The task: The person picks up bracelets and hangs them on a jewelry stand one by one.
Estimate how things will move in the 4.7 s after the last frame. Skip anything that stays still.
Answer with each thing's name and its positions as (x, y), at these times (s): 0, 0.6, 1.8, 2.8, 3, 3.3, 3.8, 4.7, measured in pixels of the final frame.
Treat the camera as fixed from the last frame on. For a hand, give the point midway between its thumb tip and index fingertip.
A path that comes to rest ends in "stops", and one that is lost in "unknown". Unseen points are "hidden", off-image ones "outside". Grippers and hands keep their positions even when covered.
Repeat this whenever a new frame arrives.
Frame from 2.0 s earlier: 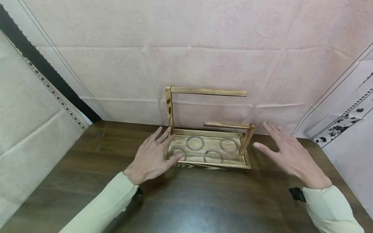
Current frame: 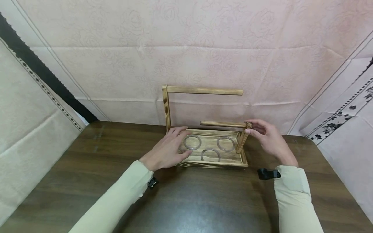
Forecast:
left hand: (190, 141) (197, 141) (204, 142) (210, 141) (211, 141) (214, 142) (217, 142) (226, 144)

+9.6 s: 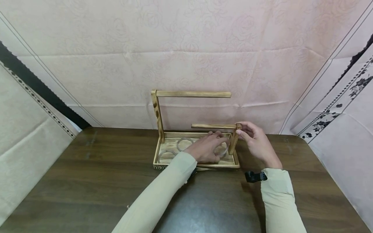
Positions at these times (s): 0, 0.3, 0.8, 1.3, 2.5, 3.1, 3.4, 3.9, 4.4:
translucent pale purple bangle bracelet: (219, 148) (219, 147) (216, 146) (213, 146) (203, 145) (197, 144) (194, 142) (190, 141) (186, 141)
left hand: (224, 151) (224, 149) (221, 147) (217, 148) (208, 147) (202, 146) (199, 145) (195, 143) (190, 143)

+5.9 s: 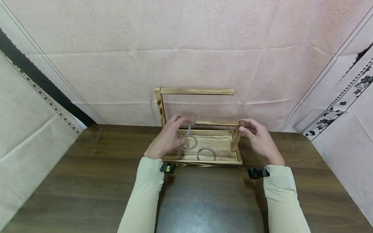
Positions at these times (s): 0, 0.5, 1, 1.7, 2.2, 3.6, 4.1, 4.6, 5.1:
translucent pale purple bangle bracelet: (188, 131) (190, 128) (194, 128) (198, 129) (200, 130) (207, 131) stops
left hand: (187, 132) (188, 130) (192, 130) (197, 130) (199, 130) (205, 131) stops

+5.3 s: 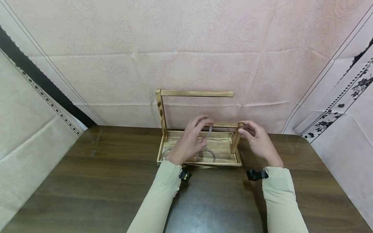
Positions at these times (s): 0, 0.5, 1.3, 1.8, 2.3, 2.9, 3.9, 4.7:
translucent pale purple bangle bracelet: (210, 131) (212, 130) (218, 130) (222, 131) (224, 130) (228, 131) stops
left hand: (208, 131) (210, 131) (216, 131) (219, 130) (222, 130) (226, 131) (229, 130) (230, 132)

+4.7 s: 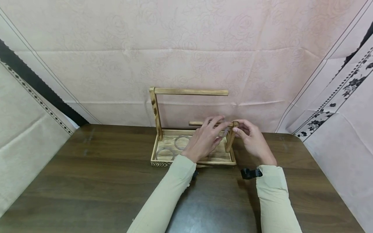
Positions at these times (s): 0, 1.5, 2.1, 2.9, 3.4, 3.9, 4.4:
left hand: (225, 131) (215, 139) (209, 145) (206, 150) (208, 155) (209, 159) (206, 159)

